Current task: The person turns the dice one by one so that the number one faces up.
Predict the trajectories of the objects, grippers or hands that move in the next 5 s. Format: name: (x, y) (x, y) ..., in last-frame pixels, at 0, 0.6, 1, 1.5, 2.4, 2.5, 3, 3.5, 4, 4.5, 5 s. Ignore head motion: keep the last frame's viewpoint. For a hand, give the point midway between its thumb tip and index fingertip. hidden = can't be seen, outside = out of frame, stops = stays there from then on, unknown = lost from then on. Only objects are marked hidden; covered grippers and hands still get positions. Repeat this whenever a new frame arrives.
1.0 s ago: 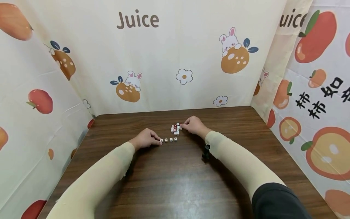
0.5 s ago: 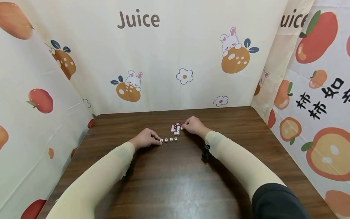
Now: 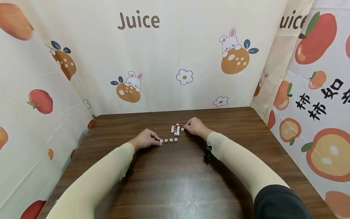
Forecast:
small white die: (183, 130) (183, 130) (183, 130) (183, 132) (180, 138) stops
right hand: (186, 129) (182, 132) (183, 132) (184, 134) (181, 142) (181, 142) (181, 143) (181, 142) (182, 139) (180, 134) (180, 135)

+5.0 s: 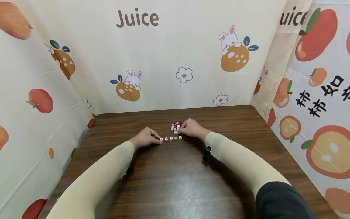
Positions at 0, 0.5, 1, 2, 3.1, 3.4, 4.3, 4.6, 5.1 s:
small white die: (178, 132) (180, 131) (180, 131) (180, 132) (181, 132) (180, 132) (184, 132) (185, 135) (184, 137)
right hand: (180, 133) (183, 133) (183, 132) (182, 132) (181, 134) (181, 134) (183, 135) (185, 138) (185, 140)

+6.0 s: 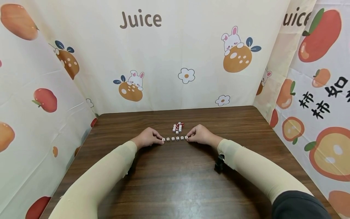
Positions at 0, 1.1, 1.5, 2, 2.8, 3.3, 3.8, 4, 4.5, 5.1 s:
right hand: (187, 140) (187, 138) (187, 136) (185, 128) (183, 125) (183, 129) (184, 128) (183, 128) (184, 132) (183, 131)

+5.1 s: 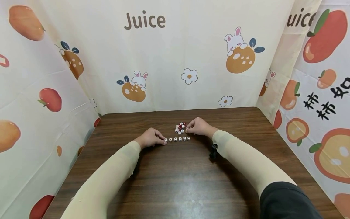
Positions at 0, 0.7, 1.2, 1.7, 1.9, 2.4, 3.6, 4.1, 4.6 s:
small white die: (188, 130) (188, 130) (188, 130) (189, 130) (189, 130) (189, 131) (192, 130) (194, 134) (193, 137)
right hand: (186, 132) (188, 130) (190, 130) (191, 131) (191, 131) (189, 133) (192, 133) (194, 137) (194, 140)

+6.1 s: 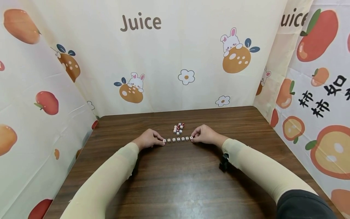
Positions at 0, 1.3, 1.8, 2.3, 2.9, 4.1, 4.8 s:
right hand: (192, 141) (191, 135) (189, 132) (186, 131) (184, 130) stops

